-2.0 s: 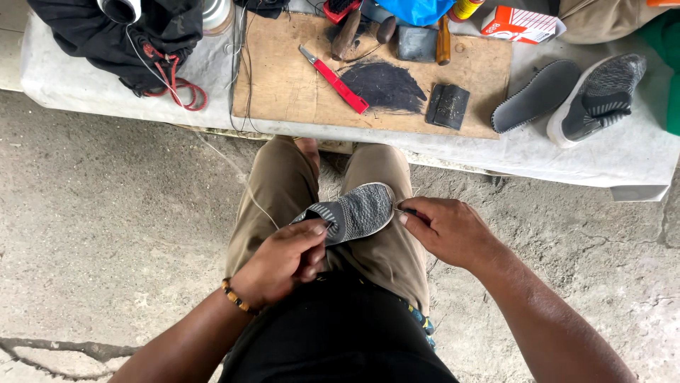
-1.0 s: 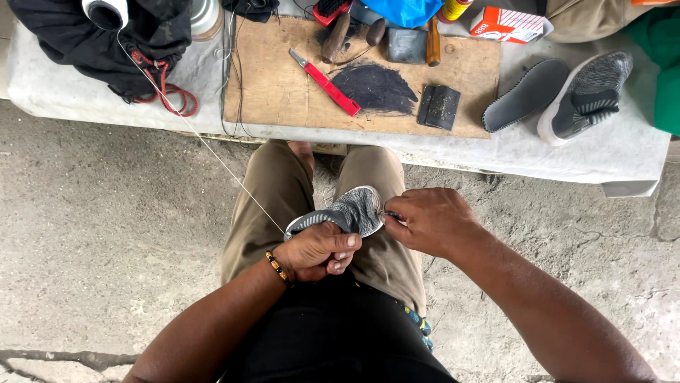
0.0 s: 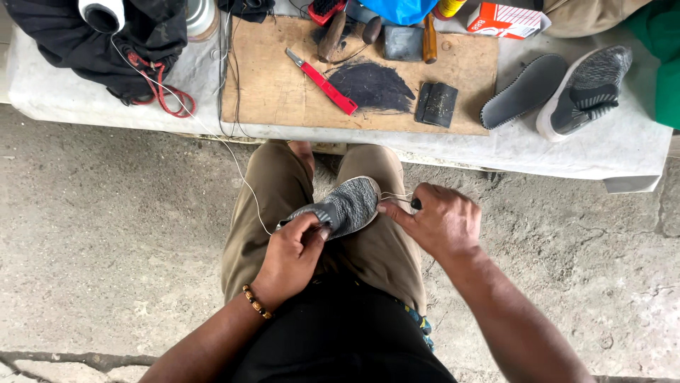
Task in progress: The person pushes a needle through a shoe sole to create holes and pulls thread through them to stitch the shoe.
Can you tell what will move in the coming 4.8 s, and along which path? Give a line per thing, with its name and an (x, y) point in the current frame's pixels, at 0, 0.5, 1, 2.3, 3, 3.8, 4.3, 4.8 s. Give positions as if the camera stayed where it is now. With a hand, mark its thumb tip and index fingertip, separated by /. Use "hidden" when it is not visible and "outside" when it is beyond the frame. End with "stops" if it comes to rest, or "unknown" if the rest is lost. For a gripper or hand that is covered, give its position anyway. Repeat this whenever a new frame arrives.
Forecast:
stitching awl: (413, 203) (464, 198) (410, 212) (439, 228) (413, 206) (393, 207) (429, 203) (417, 210)
white thread: (238, 167) (235, 167) (262, 213) (236, 176) (235, 175) (276, 211) (261, 203) (226, 180)
left hand: (320, 229)/(324, 222) (317, 229)/(325, 223) (230, 224)/(253, 207) (306, 226)/(308, 203) (303, 231)/(295, 220) (259, 214)/(235, 234) (253, 213)/(238, 216) (332, 242)/(318, 223)
right hand: (380, 206)/(419, 205) (456, 192)/(454, 202) (372, 213)/(403, 205) (434, 224)/(422, 216) (397, 205)/(395, 202) (371, 206)/(395, 209) (394, 202)/(400, 199) (402, 204)/(398, 193)

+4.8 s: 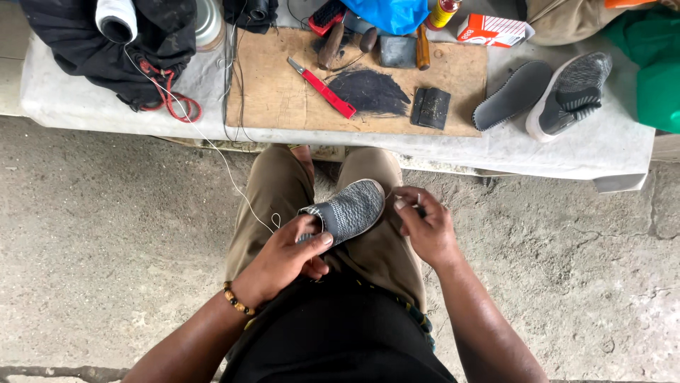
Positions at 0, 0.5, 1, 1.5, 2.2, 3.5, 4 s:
stitching awl: (416, 209) (401, 218) (386, 208) (404, 215) (389, 221) (372, 219) (365, 223)
left hand: (336, 237)/(321, 222) (348, 230)/(344, 234) (335, 221)/(331, 226) (333, 220)/(325, 227) (336, 219)/(330, 225) (356, 234)/(355, 242) (361, 235)/(357, 247)
right hand: (403, 203)/(399, 193) (382, 217)/(383, 197) (366, 207)/(363, 196) (401, 217)/(392, 212) (388, 223)/(375, 206) (376, 222)/(377, 222) (371, 228)/(370, 223)

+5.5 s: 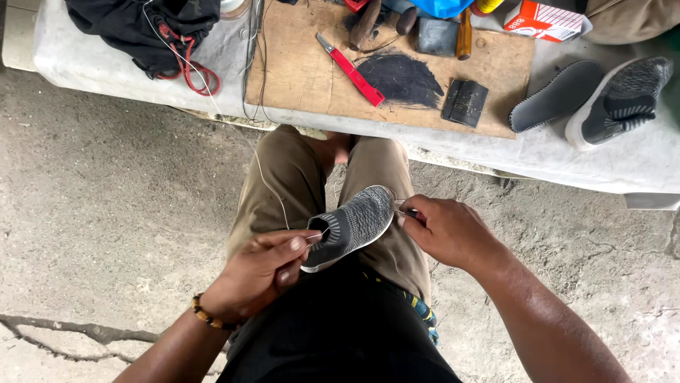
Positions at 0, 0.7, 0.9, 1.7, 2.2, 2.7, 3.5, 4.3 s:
white thread: (261, 176) (252, 160) (252, 161) (246, 161) (249, 161) (248, 159) (245, 159) (252, 156)
left hand: (299, 248)/(316, 236) (346, 215)/(340, 234) (347, 224)/(338, 239) (349, 243)/(330, 255) (358, 240)/(346, 252) (352, 243)/(334, 256) (349, 240)/(329, 251) (335, 234)/(337, 232)
right hand: (401, 221)/(404, 215) (397, 227)/(398, 221) (402, 224)/(412, 227) (399, 224)/(400, 226) (393, 224)/(397, 226) (396, 220)/(409, 223) (392, 214)/(400, 220) (380, 219)/(388, 223)

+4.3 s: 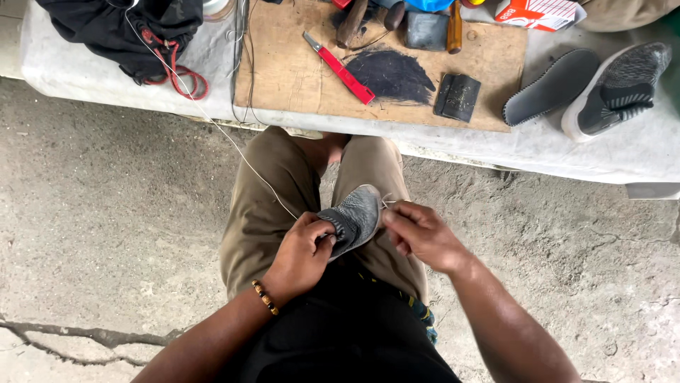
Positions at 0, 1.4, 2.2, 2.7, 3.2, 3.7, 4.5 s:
stitching awl: (391, 211) (416, 209) (439, 213) (438, 221) (397, 211) (402, 210) (404, 207)
white thread: (245, 161) (239, 169) (235, 169) (240, 167) (232, 167) (200, 166) (247, 165)
left hand: (332, 236)/(334, 234) (314, 233)/(315, 196) (298, 229)/(290, 228) (320, 236)/(319, 219) (301, 225)/(279, 228) (219, 202)/(204, 222) (328, 220)/(332, 234)
right hand: (376, 220)/(384, 223) (406, 211)/(402, 201) (432, 208)/(423, 205) (448, 196)/(432, 210) (374, 209)/(399, 207) (378, 209)/(401, 213) (382, 201)/(378, 184)

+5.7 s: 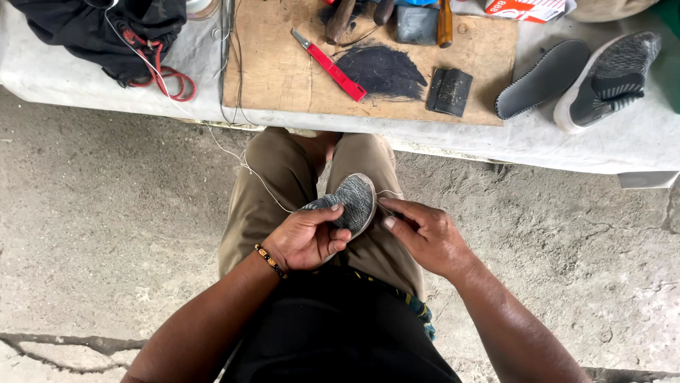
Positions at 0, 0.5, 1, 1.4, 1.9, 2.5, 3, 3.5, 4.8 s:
gray knit shoe: (344, 206) (344, 206) (347, 205) (345, 202) (340, 199) (339, 210) (332, 223) (338, 225) (346, 217)
stitching awl: (395, 215) (397, 211) (392, 204) (378, 204) (385, 201) (393, 197) (394, 203) (391, 212) (390, 213)
white thread: (243, 163) (244, 162) (246, 161) (246, 156) (244, 154) (242, 156) (233, 179) (304, 244) (240, 162)
left hand: (341, 210)/(341, 217) (341, 207)/(338, 214) (347, 215)/(351, 224) (354, 216)/(353, 224) (351, 214)/(350, 221) (313, 227)/(307, 235) (265, 247)/(268, 235) (295, 256)/(312, 246) (352, 238)/(345, 251)
right hand: (387, 218)/(381, 195) (394, 212)/(380, 195) (397, 206)/(384, 199) (384, 211)/(389, 212) (371, 214)/(375, 210) (386, 205)/(383, 200) (387, 208)/(384, 200) (387, 216)/(387, 213) (383, 216)/(403, 222)

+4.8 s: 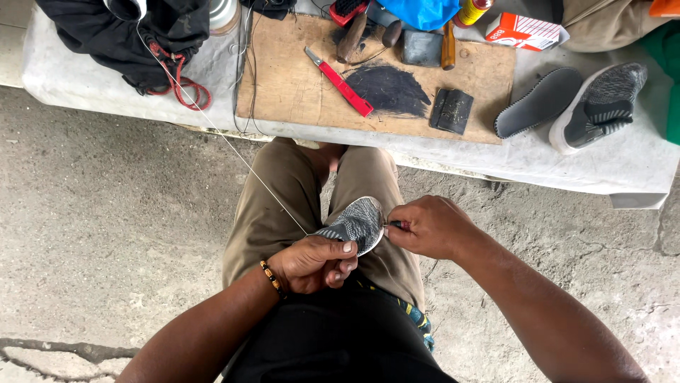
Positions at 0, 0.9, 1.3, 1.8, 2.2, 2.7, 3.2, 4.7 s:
gray knit shoe: (351, 227) (350, 225) (346, 225) (347, 227) (346, 230) (337, 236) stops
stitching awl: (394, 223) (392, 221) (406, 214) (413, 217) (399, 217) (404, 220) (407, 219) (394, 216)
white thread: (251, 170) (252, 172) (250, 176) (254, 175) (244, 181) (231, 220) (242, 187) (246, 173)
left hand: (356, 247)/(349, 260) (340, 247)/(329, 262) (331, 243)/(336, 239) (325, 242)/(332, 238) (311, 248)/(327, 241) (207, 218)/(215, 209) (309, 245)/(311, 212) (297, 235)/(296, 231)
right hand: (387, 227)/(407, 233) (390, 223)/(393, 221) (387, 215)/(408, 218) (418, 202)/(409, 209) (371, 226)/(395, 213) (383, 225)/(393, 210) (402, 223)/(398, 209) (369, 218)/(392, 216)

